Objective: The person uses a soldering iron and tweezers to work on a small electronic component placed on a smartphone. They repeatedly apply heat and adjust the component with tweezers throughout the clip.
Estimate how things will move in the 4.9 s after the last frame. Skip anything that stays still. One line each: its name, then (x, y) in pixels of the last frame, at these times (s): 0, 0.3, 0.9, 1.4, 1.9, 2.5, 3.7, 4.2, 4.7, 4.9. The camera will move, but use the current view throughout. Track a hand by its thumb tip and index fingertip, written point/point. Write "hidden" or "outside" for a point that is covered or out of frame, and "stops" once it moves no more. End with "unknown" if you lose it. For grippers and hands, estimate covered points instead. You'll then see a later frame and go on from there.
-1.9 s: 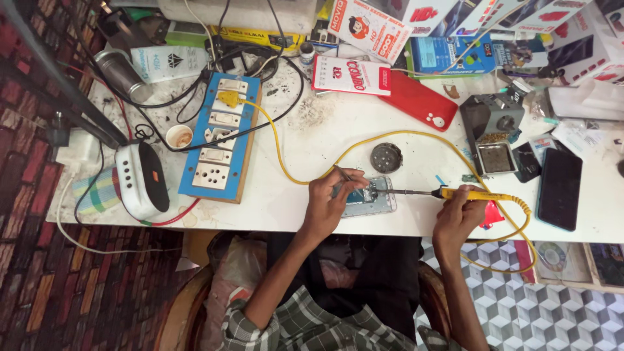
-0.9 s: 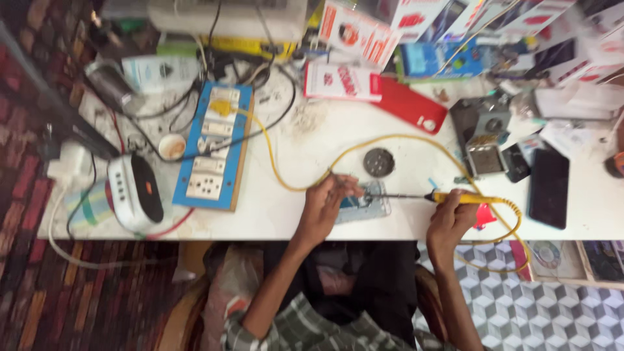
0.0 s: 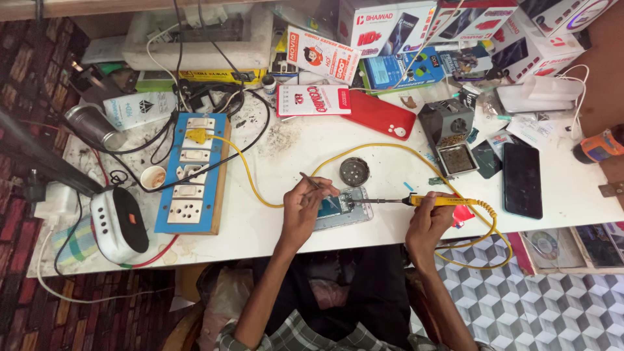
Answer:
left hand: (326, 190)/(330, 184) (319, 188)/(328, 185) (329, 202)/(335, 197) (327, 197)/(331, 192) (327, 193)/(332, 193) (317, 189)/(323, 185) (331, 197)/(334, 195) (323, 191)/(327, 182) (331, 197)/(334, 195) (332, 197)/(336, 193)

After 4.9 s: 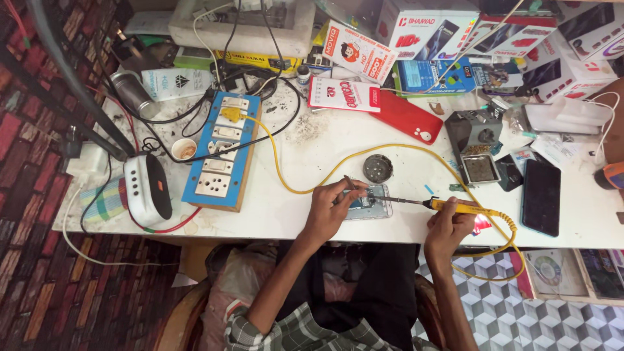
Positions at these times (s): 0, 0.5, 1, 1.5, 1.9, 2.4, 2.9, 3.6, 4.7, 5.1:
yellow soldering iron: (441, 205) (440, 203) (440, 204) (438, 203) (438, 205) (437, 210) (427, 224) (424, 229) (441, 224) (440, 220)
metal tweezers: (353, 187) (357, 188) (354, 183) (357, 184) (357, 181) (358, 179) (356, 176) (354, 169) (354, 173) (347, 177)
left hand: (361, 192)/(365, 189) (364, 194)/(366, 191) (363, 188)/(364, 186) (363, 190)/(364, 189) (364, 188)/(368, 180) (363, 187)/(370, 182) (358, 191)/(364, 179) (353, 183)/(364, 171) (354, 180)/(364, 176) (350, 186)/(360, 181)
right hand: (454, 198)/(451, 206) (453, 195)/(451, 206) (454, 196)/(450, 205) (452, 195)/(449, 205) (452, 198)/(449, 205) (452, 203)/(448, 210) (439, 219)/(436, 228) (436, 224)/(441, 234) (462, 219)/(457, 224) (460, 214)/(456, 219)

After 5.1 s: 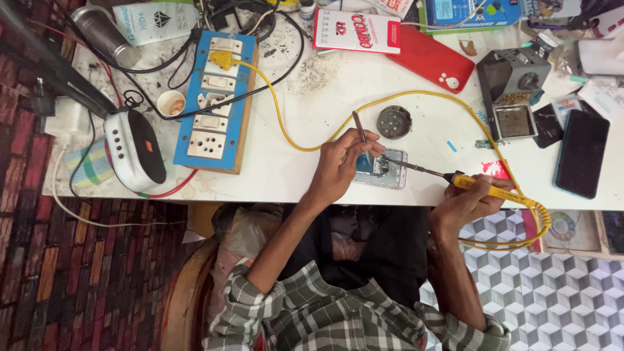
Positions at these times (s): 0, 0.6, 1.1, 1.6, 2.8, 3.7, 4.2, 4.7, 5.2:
metal tweezers: (362, 134) (362, 138) (367, 144) (369, 153) (371, 151) (367, 146) stops
left hand: (365, 144)/(376, 138) (363, 144)/(375, 141) (369, 149)/(377, 150) (374, 155)/(378, 159) (365, 158)/(377, 155) (367, 153)/(377, 150) stops
right hand: (488, 176)/(482, 181) (485, 180)/(478, 185) (486, 178)/(479, 184) (485, 178)/(477, 183) (485, 160)/(476, 167) (487, 169)/(480, 176) (490, 170)/(482, 178) (492, 168)/(481, 174) (492, 167)/(478, 175)

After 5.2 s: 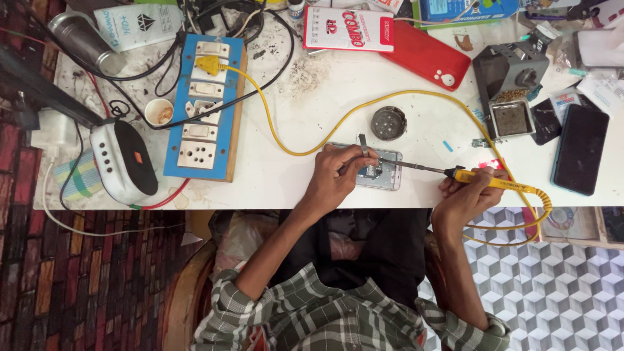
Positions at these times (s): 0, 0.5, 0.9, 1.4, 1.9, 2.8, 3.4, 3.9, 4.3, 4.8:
right hand: (493, 168)/(479, 176) (489, 173)/(482, 176) (491, 171)/(477, 179) (489, 167)/(474, 171) (490, 166)/(481, 170) (486, 161)/(468, 173) (483, 161)/(464, 175) stops

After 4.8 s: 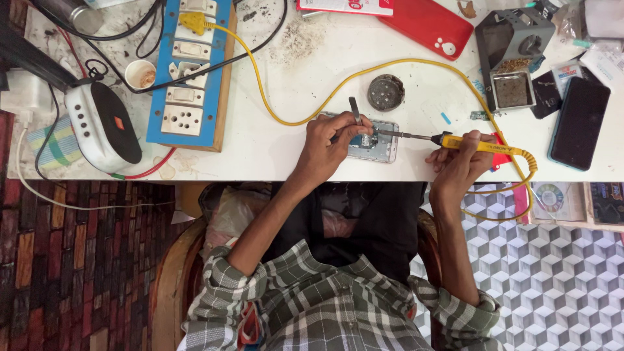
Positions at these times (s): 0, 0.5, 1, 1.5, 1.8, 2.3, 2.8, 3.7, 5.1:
yellow soldering iron: (451, 141) (455, 141) (454, 142) (460, 148) (457, 145) (452, 145) (438, 171) (436, 179) (444, 180)
right hand: (479, 132)/(464, 144) (487, 134)/(466, 147) (485, 132)/(469, 144) (490, 141)/(478, 150) (487, 137)/(472, 151) (472, 135)/(470, 143) (452, 169)/(447, 179) (453, 176)/(454, 189) (463, 175)/(459, 192)

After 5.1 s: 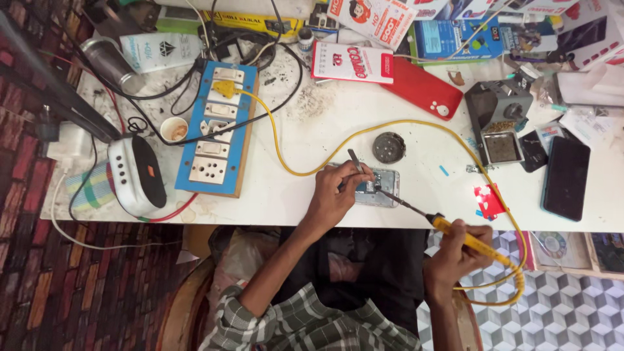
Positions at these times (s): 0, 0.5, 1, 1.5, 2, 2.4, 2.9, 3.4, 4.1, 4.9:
yellow soldering iron: (444, 225) (440, 213) (440, 207) (438, 206) (442, 203) (442, 203) (437, 217) (457, 231) (479, 187) (461, 188)
metal tweezers: (359, 167) (360, 172) (365, 174) (348, 168) (355, 170) (358, 178) (352, 175) (352, 172) (346, 174) (348, 176)
left hand: (362, 172)/(369, 173) (360, 174)/(369, 171) (371, 184)/(370, 170) (355, 170)/(369, 173) (357, 175)/(370, 170) (354, 184)/(374, 182) (356, 182)/(367, 185) (355, 178)/(362, 184) stops
right hand: (461, 221)/(459, 237) (458, 206)/(461, 221) (460, 197)/(460, 218) (457, 196)/(459, 217) (459, 190)/(461, 212) (458, 188)/(462, 212) (455, 210)/(455, 221) (487, 231)/(473, 240) (495, 197)/(488, 195) (483, 177)/(469, 188)

